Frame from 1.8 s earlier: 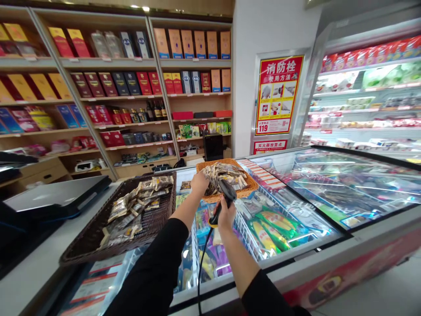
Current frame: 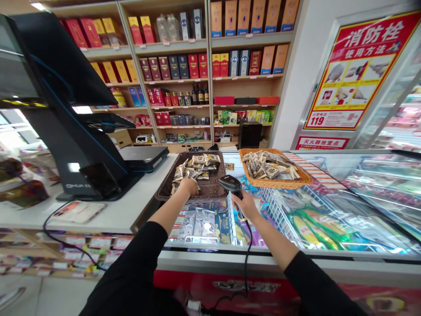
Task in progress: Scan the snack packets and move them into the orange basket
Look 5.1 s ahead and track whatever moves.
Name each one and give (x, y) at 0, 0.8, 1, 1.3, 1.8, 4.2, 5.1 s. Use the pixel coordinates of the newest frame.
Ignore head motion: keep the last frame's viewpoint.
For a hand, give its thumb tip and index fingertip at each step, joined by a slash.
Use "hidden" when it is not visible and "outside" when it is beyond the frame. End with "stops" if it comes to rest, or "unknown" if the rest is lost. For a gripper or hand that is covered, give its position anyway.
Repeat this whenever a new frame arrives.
black handheld barcode scanner: (235, 190) (237, 191) (244, 187) (259, 185) (257, 186) (242, 183) (255, 182)
clear and gold snack packet: hidden (210, 184) (208, 167) (235, 166) (234, 164) hidden hidden
left hand: (203, 191)/(202, 189) (213, 187)/(205, 187) (213, 165)/(210, 168) (236, 165)/(233, 164) (234, 165)/(232, 163) (191, 173)/(188, 173) (227, 161)/(225, 159)
right hand: (231, 195)/(233, 197) (233, 194)/(235, 198) (240, 191)/(241, 198) (254, 186)/(255, 192) (252, 188)/(255, 195) (238, 183)/(237, 188) (251, 183)/(252, 188)

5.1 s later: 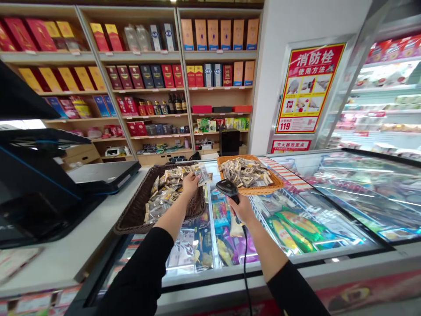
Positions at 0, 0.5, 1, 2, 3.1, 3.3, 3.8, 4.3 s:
black handheld barcode scanner: (231, 195) (227, 198) (250, 191) (265, 187) (221, 202) (221, 201) (221, 201) (235, 197)
clear and gold snack packet: (201, 175) (203, 177) (209, 166) (240, 160) hidden hidden hidden hidden
clear and gold snack packet: hidden hidden hidden hidden hidden hidden (181, 195) (186, 183)
left hand: (203, 174)/(201, 172) (203, 175)/(201, 172) (211, 168)/(209, 162) (240, 162)/(239, 160) (187, 205)/(183, 194) (183, 202)/(180, 195) (184, 194)/(180, 193) (187, 182)/(182, 182)
right hand: (227, 197)/(229, 202) (223, 201)/(226, 207) (246, 190)/(246, 197) (267, 185)/(261, 186) (219, 200)/(217, 202) stops

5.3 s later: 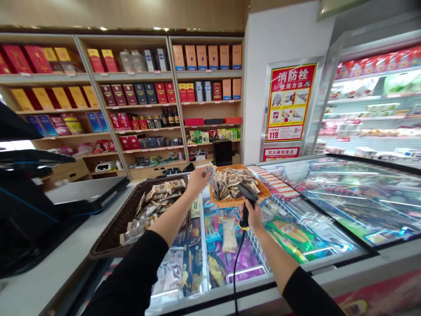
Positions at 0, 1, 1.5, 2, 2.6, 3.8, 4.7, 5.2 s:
black handheld barcode scanner: (248, 200) (232, 205) (199, 217) (201, 219) (205, 212) (208, 211) (262, 193) (259, 195)
clear and gold snack packet: hidden hidden hidden (153, 221) (185, 195) (182, 192) hidden hidden
left hand: (208, 173)/(209, 168) (184, 186)/(185, 183) (154, 224)/(145, 225) (151, 218)/(149, 213) (185, 191)/(182, 193) (183, 193)/(178, 191) (237, 181)/(248, 182) (217, 185)/(228, 178)
right hand: (245, 198)/(243, 201) (230, 203)/(228, 206) (196, 218)/(198, 221) (197, 219)/(198, 223) (202, 219)/(204, 222) (204, 218)/(208, 224) (265, 189)/(260, 193) (258, 194)/(256, 197)

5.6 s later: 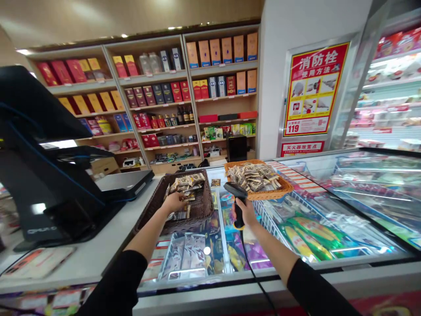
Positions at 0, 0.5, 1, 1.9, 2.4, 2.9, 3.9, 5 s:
black handheld barcode scanner: (238, 198) (231, 204) (228, 201) (228, 202) (237, 199) (286, 189) (259, 194) (238, 201)
clear and gold snack packet: hidden (187, 197) (199, 185) (204, 185) (203, 182) hidden hidden hidden
left hand: (188, 204)/(187, 201) (190, 204)/(185, 202) (201, 184)/(200, 184) (207, 185)/(205, 182) (205, 183)/(204, 181) (253, 171)/(262, 170) (217, 176)/(221, 170) (205, 178)/(204, 177)
right hand: (235, 199)/(235, 204) (230, 202)/(228, 207) (227, 209)/(231, 215) (225, 208)/(229, 216) (233, 202)/(234, 209) (288, 187)/(282, 189) (257, 193)/(254, 195) (234, 203)/(235, 209)

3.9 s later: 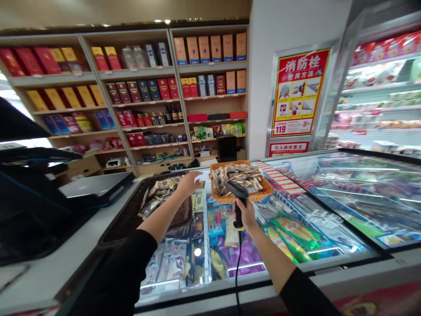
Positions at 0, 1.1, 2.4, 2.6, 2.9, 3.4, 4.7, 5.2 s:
black handheld barcode scanner: (239, 198) (216, 207) (254, 193) (266, 191) (264, 188) (249, 195) (225, 202) (221, 204)
clear and gold snack packet: hidden (181, 185) (217, 171) hidden hidden hidden hidden hidden
clear and gold snack packet: hidden hidden hidden hidden hidden hidden (200, 176) (204, 185)
left hand: (198, 180)/(203, 173) (184, 182)/(184, 181) (214, 172)/(220, 166) (234, 177)/(242, 172) (236, 176)/(238, 173) (202, 176)/(206, 172) (200, 182)/(199, 182) (200, 192)/(202, 189)
right hand: (236, 197)/(234, 200) (212, 209)/(213, 216) (252, 193)/(250, 193) (267, 189)/(264, 190) (265, 186)/(262, 189) (247, 195)/(244, 196) (221, 203)/(221, 212) (218, 204)/(217, 211)

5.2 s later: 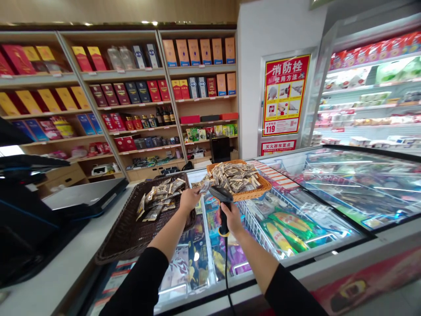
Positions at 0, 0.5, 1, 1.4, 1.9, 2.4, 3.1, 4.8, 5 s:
black handheld barcode scanner: (224, 203) (227, 199) (259, 189) (255, 187) (227, 197) (211, 208) (226, 203) hidden (243, 193)
clear and gold snack packet: hidden hidden hidden hidden hidden (150, 202) (175, 173) hidden hidden
left hand: (200, 193)/(202, 190) (198, 191)/(202, 186) (223, 166)/(233, 166) (220, 169)/(230, 166) (166, 193)/(168, 182) (150, 208)/(150, 204) (175, 176)/(174, 173) (214, 172)/(225, 170) (203, 171)/(212, 167)
right hand: (221, 202)/(219, 210) (227, 199)/(225, 206) (259, 186)/(256, 190) (256, 184)/(253, 189) (226, 197)/(224, 200) (209, 206)/(210, 211) (224, 203)/(224, 212) unknown

